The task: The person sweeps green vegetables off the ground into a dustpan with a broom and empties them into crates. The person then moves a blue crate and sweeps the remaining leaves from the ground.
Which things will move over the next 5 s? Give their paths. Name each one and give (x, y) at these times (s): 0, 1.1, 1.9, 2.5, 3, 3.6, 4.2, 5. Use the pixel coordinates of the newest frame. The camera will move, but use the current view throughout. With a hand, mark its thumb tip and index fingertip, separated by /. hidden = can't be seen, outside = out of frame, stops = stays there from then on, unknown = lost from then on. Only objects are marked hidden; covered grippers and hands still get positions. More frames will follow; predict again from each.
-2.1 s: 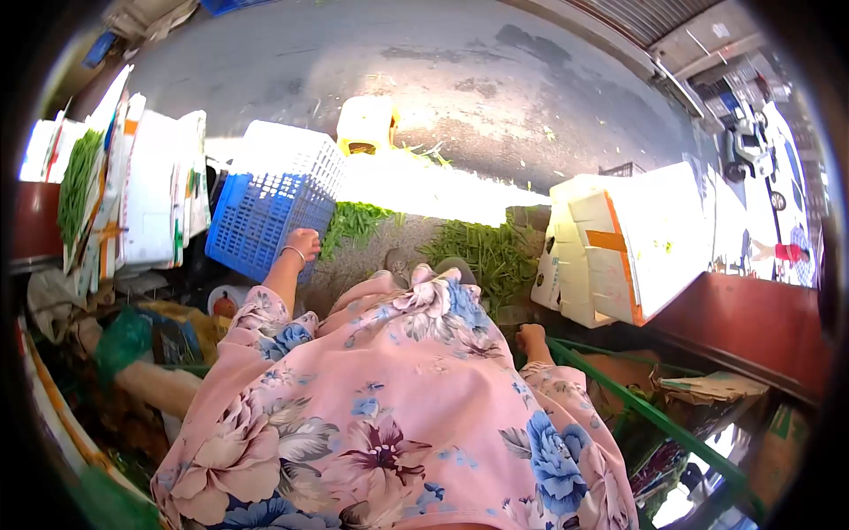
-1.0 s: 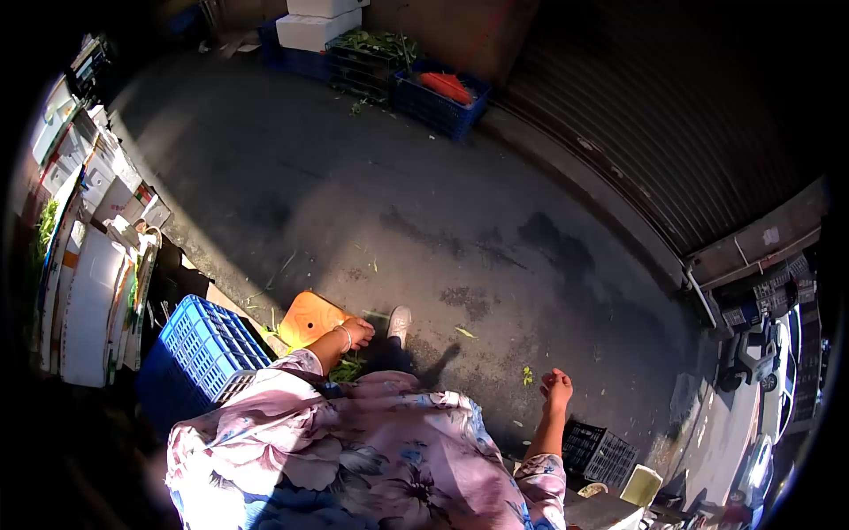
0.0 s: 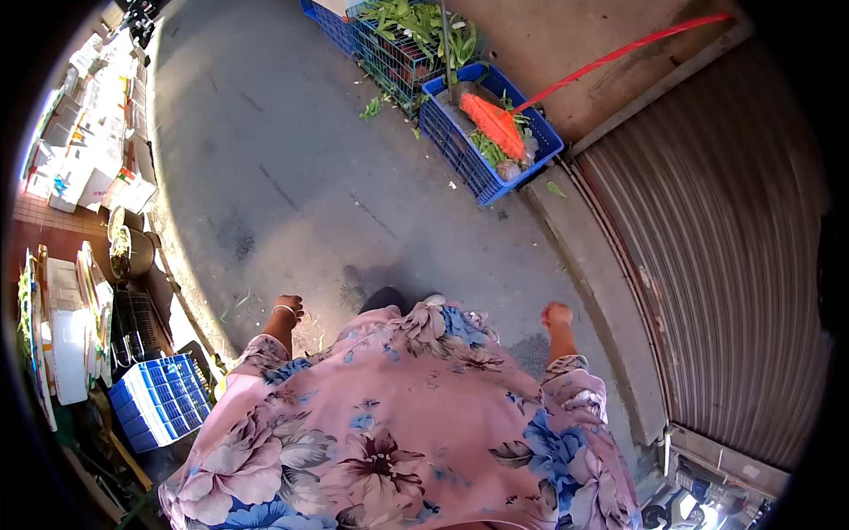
red broom with orange bristles: (544, 95) (559, 79) (598, 183) (389, 377) (370, 433) (345, 511) outside (264, 341)
long-handled metal dustpan: (464, 95) (464, 95) (469, 93) (515, 86) (519, 239) (479, 287) (473, 248) (445, 388)
left hand: (305, 305)/(306, 306) (431, 3)/(429, 5) (511, 20)/(508, 22) (638, 63)/(611, 51) (583, 161)/(580, 163) (538, 276)/(532, 268) (533, 240)/(520, 234) (508, 455)/(503, 441)
right hand: (551, 304)/(547, 307) (593, 58)/(595, 61) (669, 240)/(656, 230) (376, 408)/(379, 395) (322, 369)/(321, 358) (362, 381)/(357, 373) (358, 380)/(354, 374) (261, 355)/(256, 347)

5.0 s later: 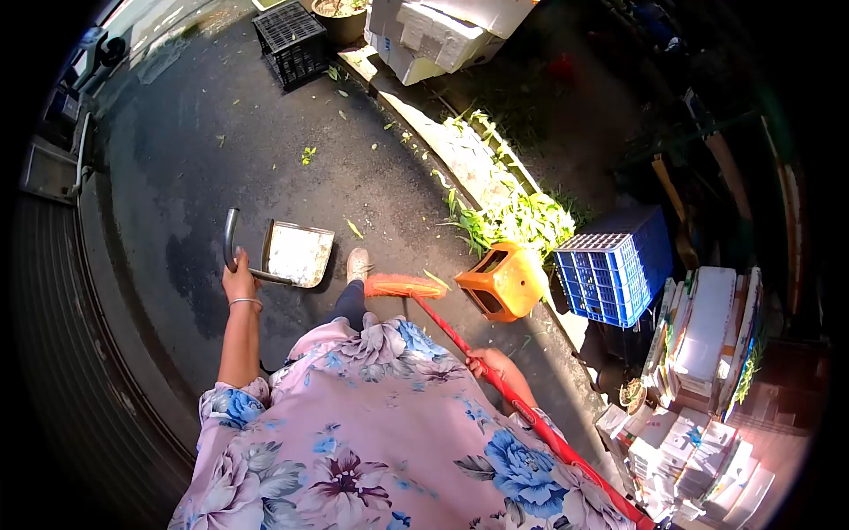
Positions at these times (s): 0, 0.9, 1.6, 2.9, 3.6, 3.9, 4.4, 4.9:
red broom with orange bristles: (462, 344) (601, 129) (561, 105) (565, 103) (528, 107) (534, 90) (555, 77) (560, 97)
long-handled metal dustpan: (292, 254) (480, 94) (482, 92) (476, 94) (467, 99) (464, 99) stops
bunch of green vegetable leaves: (480, 143) (480, 143) (475, 124) (464, 125) (452, 132) (456, 127) (430, 142) (428, 145)
left hand: (239, 246)/(244, 257) (478, 60)/(473, 67) (488, 73)/(482, 76) (466, 59)/(469, 70) (466, 87)/(462, 82) (462, 85)/(457, 81) (444, 79)/(442, 77) (449, 81)/(446, 78)
right hand: (467, 352)/(469, 359) (607, 137)/(604, 137) (572, 123)/(568, 124) (581, 123)/(575, 124) (539, 121)/(534, 126) (548, 107)/(543, 110) (544, 60)/(543, 62) (569, 107)/(562, 106)

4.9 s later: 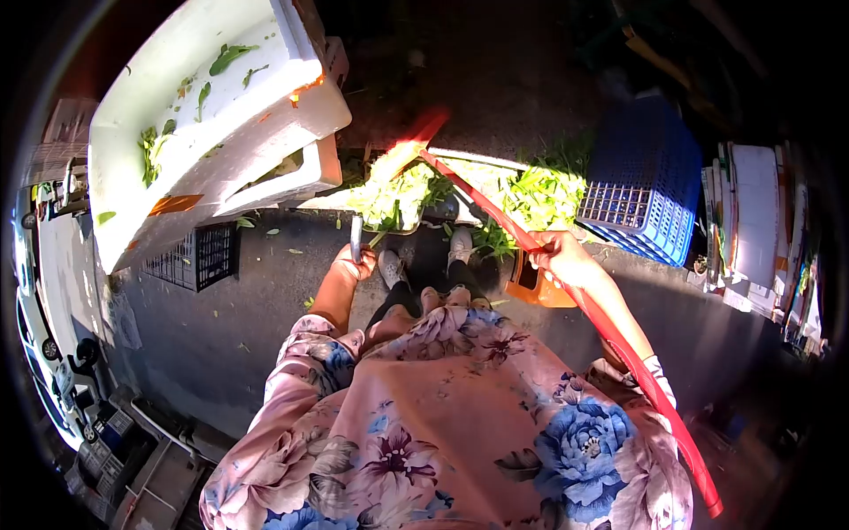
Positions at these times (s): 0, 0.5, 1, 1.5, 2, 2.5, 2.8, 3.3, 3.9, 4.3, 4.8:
red broom with orange bristles: (511, 225) (505, 248) (465, 278) (465, 288) (519, 291) (501, 281) (411, 277) (415, 235) (504, 283) (499, 290) (450, 334)
long-handled metal dustpan: (387, 215) (394, 212) (387, 222) (384, 231) (387, 257) (376, 292) (359, 296) (359, 290) (377, 279) (381, 284) (383, 285)
bunch of green vegetable leaves: (391, 193) (401, 189) (393, 193) (393, 197) (388, 211) (383, 243) (373, 252) (374, 250) (388, 243) (390, 246) (388, 256)
left hand: (366, 244)/(361, 248) (375, 250)/(378, 254) (381, 258)/(375, 264) (382, 263)/(369, 269) (382, 306)/(373, 314) (374, 343)/(365, 350) (366, 348)/(364, 353) (363, 347)/(361, 349) (378, 333)/(374, 336) (386, 335)/(384, 340) (381, 312)/(374, 315)
right hand: (534, 258)/(523, 244) (517, 280)/(517, 280) (503, 346)/(499, 336) (503, 347)/(500, 339) (567, 355)/(561, 350) (547, 327)/(544, 322) (439, 294)/(437, 293) (424, 242)/(422, 242) (531, 321)/(528, 312) (513, 309)/(507, 312) (478, 363)/(470, 360)

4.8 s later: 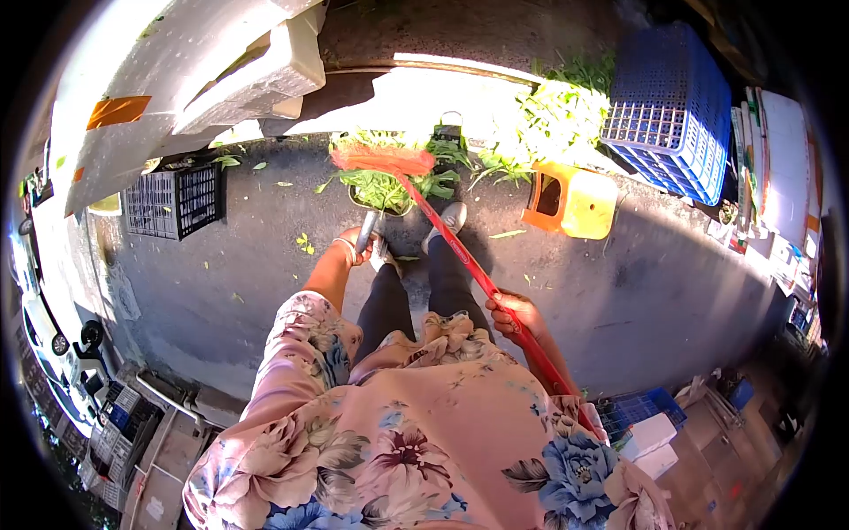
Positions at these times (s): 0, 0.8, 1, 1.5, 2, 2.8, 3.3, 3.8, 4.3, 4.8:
red broom with orange bristles: (464, 256) (415, 373) (410, 407) (425, 485) outside (489, 514) (488, 518) (511, 529) (532, 486) (602, 429)
long-handled metal dustpan: (378, 201) (381, 252) (389, 289) (454, 408) (510, 504) (543, 493) (552, 516) (585, 496) (487, 403) (418, 378)
bunch of green vegetable leaves: (387, 179) (400, 214) (416, 242) (479, 394) (532, 474) (530, 469) (527, 467) (527, 467) (527, 467) hidden
left hand: (376, 235)/(367, 238) (353, 280)/(343, 280) (354, 308)/(342, 307) (426, 407)/(426, 408) (500, 497)/(502, 497) (522, 474)/(522, 471) (536, 490)/(537, 483) (531, 484)/(530, 480) (434, 441)/(420, 436) (410, 405)/(408, 416)
right hand: (501, 295)/(491, 290) (416, 411)/(413, 394) (402, 441)/(400, 425) (402, 500)/(404, 491) outside (466, 529)/(467, 526) outside outside (521, 510)/(521, 505) (602, 444)/(601, 443)

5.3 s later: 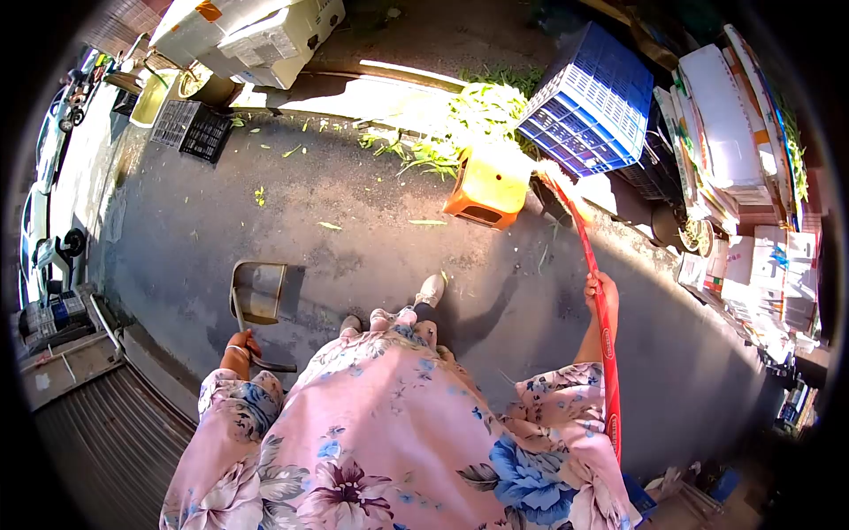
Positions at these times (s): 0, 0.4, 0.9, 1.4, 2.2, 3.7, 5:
red broom with orange bristles: (590, 258) (560, 250) (432, 263) (363, 261) (275, 213) (475, 139) (482, 13)
long-handled metal dustpan: (257, 291) (273, 295) (288, 272) (224, 304) (230, 297) (284, 204) (343, 45)
orange plastic stool: (488, 187) (460, 196) (351, 220) (327, 225) (276, 185) (244, 126) (244, 126)
left hand: (248, 327)/(247, 335) (271, 329)/(269, 337) (284, 307)/(281, 314) (240, 345)/(237, 352) (236, 345)/(231, 353) (272, 259)/(267, 262) (309, 66)/(303, 67)
right hand: (596, 271)/(594, 272) (583, 285)/(580, 286) (499, 314)/(493, 325) (441, 286)/(418, 300) (307, 214)/(295, 214) (499, 149)/(500, 154) (501, 20)/(493, 25)

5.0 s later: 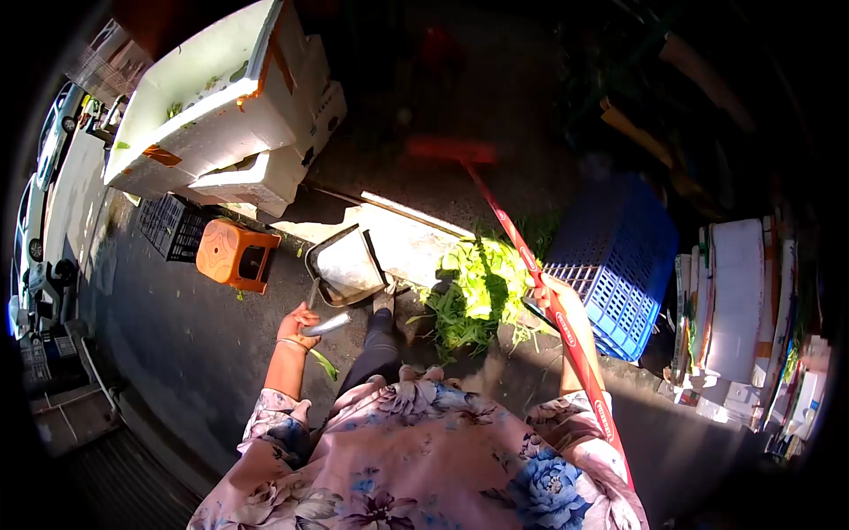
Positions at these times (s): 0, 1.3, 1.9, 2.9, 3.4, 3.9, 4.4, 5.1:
red broom with orange bristles: (524, 252) (532, 135) (569, 163) (501, 136) (530, 190) (512, 88) (515, 225) (560, 238)
long-handled metal dustpan: (342, 269) (361, 206) (371, 211) (368, 196) (357, 198) (362, 198) (365, 201) (385, 218)
red plastic bag: (438, 49) (438, 49) (438, 49) (456, 69) (483, 114) (481, 60) (462, 121) (490, 14)
left hand: (303, 302)/(297, 314) (290, 212)/(293, 218) (289, 214)/(288, 218) (295, 185)/(291, 188) (299, 187)/(296, 193) (299, 191)/(299, 196) (290, 186)/(303, 201) (294, 271)/(298, 274)
right hand: (546, 276)/(534, 276) (548, 147)/(547, 150) (573, 168)/(570, 171) (502, 140)/(502, 145) (562, 236)/(560, 239) (512, 86)/(511, 90) (541, 261)/(541, 266) (561, 239)/(559, 240)

